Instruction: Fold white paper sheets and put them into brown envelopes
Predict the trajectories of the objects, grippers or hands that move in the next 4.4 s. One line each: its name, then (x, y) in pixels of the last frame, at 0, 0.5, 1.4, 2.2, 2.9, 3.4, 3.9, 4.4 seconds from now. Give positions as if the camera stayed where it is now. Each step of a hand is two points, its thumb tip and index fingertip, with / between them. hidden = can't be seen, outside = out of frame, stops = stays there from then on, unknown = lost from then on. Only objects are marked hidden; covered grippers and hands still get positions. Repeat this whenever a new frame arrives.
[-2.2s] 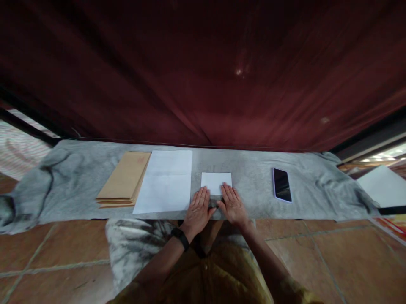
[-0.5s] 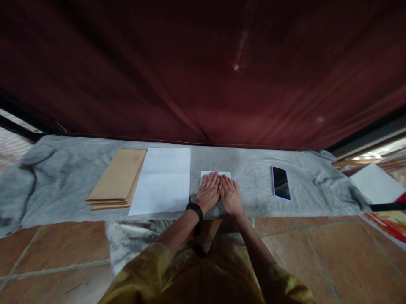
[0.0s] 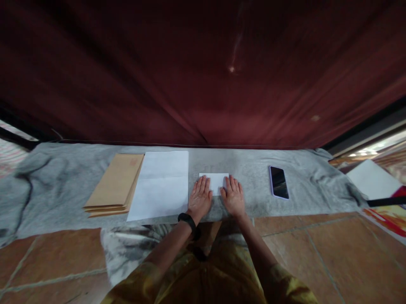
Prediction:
left hand: (210, 193)/(209, 180) (206, 194)/(205, 182) (207, 183)/(212, 183) unknown
right hand: (223, 189)/(227, 179) (229, 185)/(229, 179) (218, 193)/(213, 182) (216, 197)/(212, 188) (216, 200)/(210, 189) (223, 200)/(220, 189) (222, 199)/(218, 191) (203, 193)/(198, 185)

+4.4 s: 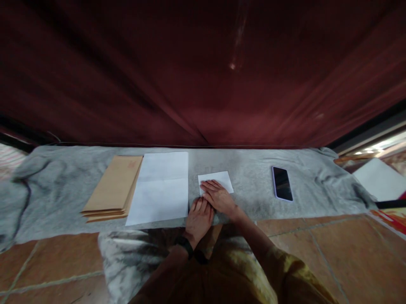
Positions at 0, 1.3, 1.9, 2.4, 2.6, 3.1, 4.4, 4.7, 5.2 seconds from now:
left hand: (211, 210)/(212, 204) (211, 208)/(212, 197) (222, 196)/(225, 184) (210, 194)/(209, 181) (206, 198)/(208, 185) (217, 206)/(214, 191) (220, 202)/(210, 185) (219, 202)/(207, 186) (217, 202)/(206, 186)
right hand: (204, 196)/(199, 188) (225, 200)/(223, 188) (226, 199)/(223, 189) (227, 199)/(224, 189) (227, 197)/(224, 188) (224, 191)/(221, 181) (229, 191)/(227, 181) stops

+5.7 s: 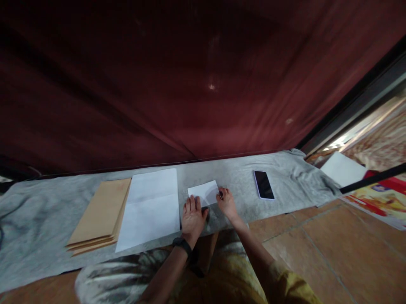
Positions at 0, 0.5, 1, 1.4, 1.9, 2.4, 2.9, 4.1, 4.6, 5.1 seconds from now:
left hand: (205, 209)/(198, 198) (201, 208)/(199, 198) (198, 195)/(200, 199) (199, 198)/(198, 201) (196, 197)/(196, 203) (193, 203)/(197, 195) (193, 210)/(199, 200) (198, 213)/(202, 201) (200, 214)/(199, 204) (202, 199)/(198, 189)
right hand: (219, 196)/(216, 191) (218, 195)/(216, 192) (220, 192)/(218, 188) (214, 200)/(212, 200) (214, 200)/(212, 201) (225, 189)/(214, 190) unknown

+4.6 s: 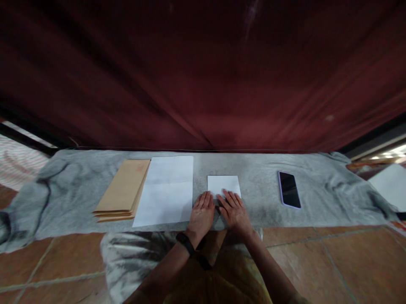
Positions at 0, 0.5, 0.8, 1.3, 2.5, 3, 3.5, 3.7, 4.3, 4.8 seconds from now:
brown envelope: (124, 185) (124, 185) (124, 185) (124, 185) (124, 185) (125, 186) (127, 184) (127, 184) (130, 186) (133, 188)
left hand: (213, 206)/(213, 196) (217, 192)/(214, 180) (217, 192)/(214, 179) (219, 193)/(213, 180) (211, 206)/(211, 194) (122, 195)/(101, 192) unknown
right hand: (221, 209)/(218, 197) (223, 207)/(221, 195) (228, 206)/(230, 193) (226, 196)/(225, 185) (225, 196)/(228, 183) (225, 196)/(228, 184) (221, 196)/(229, 183) stops

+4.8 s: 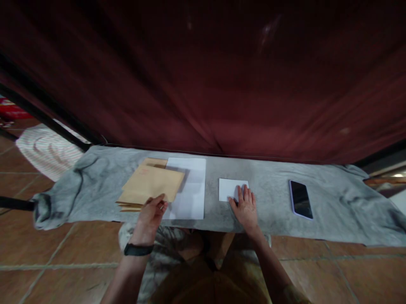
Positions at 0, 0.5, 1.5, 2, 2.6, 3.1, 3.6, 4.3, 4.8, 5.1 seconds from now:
brown envelope: (154, 182) (171, 189) (177, 188) stops
left hand: (164, 197)/(158, 202) (186, 200)/(181, 203) (235, 210)/(234, 197) (234, 210)/(232, 196) (232, 211)/(232, 196) stops

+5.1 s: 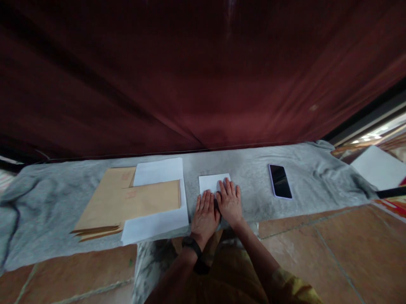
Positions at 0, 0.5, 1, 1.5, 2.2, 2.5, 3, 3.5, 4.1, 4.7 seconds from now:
left hand: (215, 210)/(214, 195) (211, 210)/(207, 197) (212, 191)/(210, 180) (214, 194)/(207, 181) (212, 194)/(206, 182) (208, 198)/(203, 185) (217, 214)/(215, 199) (215, 217)/(212, 202) (211, 217)/(211, 202) (171, 209)/(168, 184)
right hand: (218, 195)/(219, 183) (234, 193)/(232, 183) (217, 193)/(213, 184) (228, 190)/(226, 180) (221, 192)/(219, 181) (228, 192)/(226, 181) (225, 191)/(219, 182) (204, 189)/(199, 181) (211, 192)/(206, 183) (213, 193)/(208, 185)

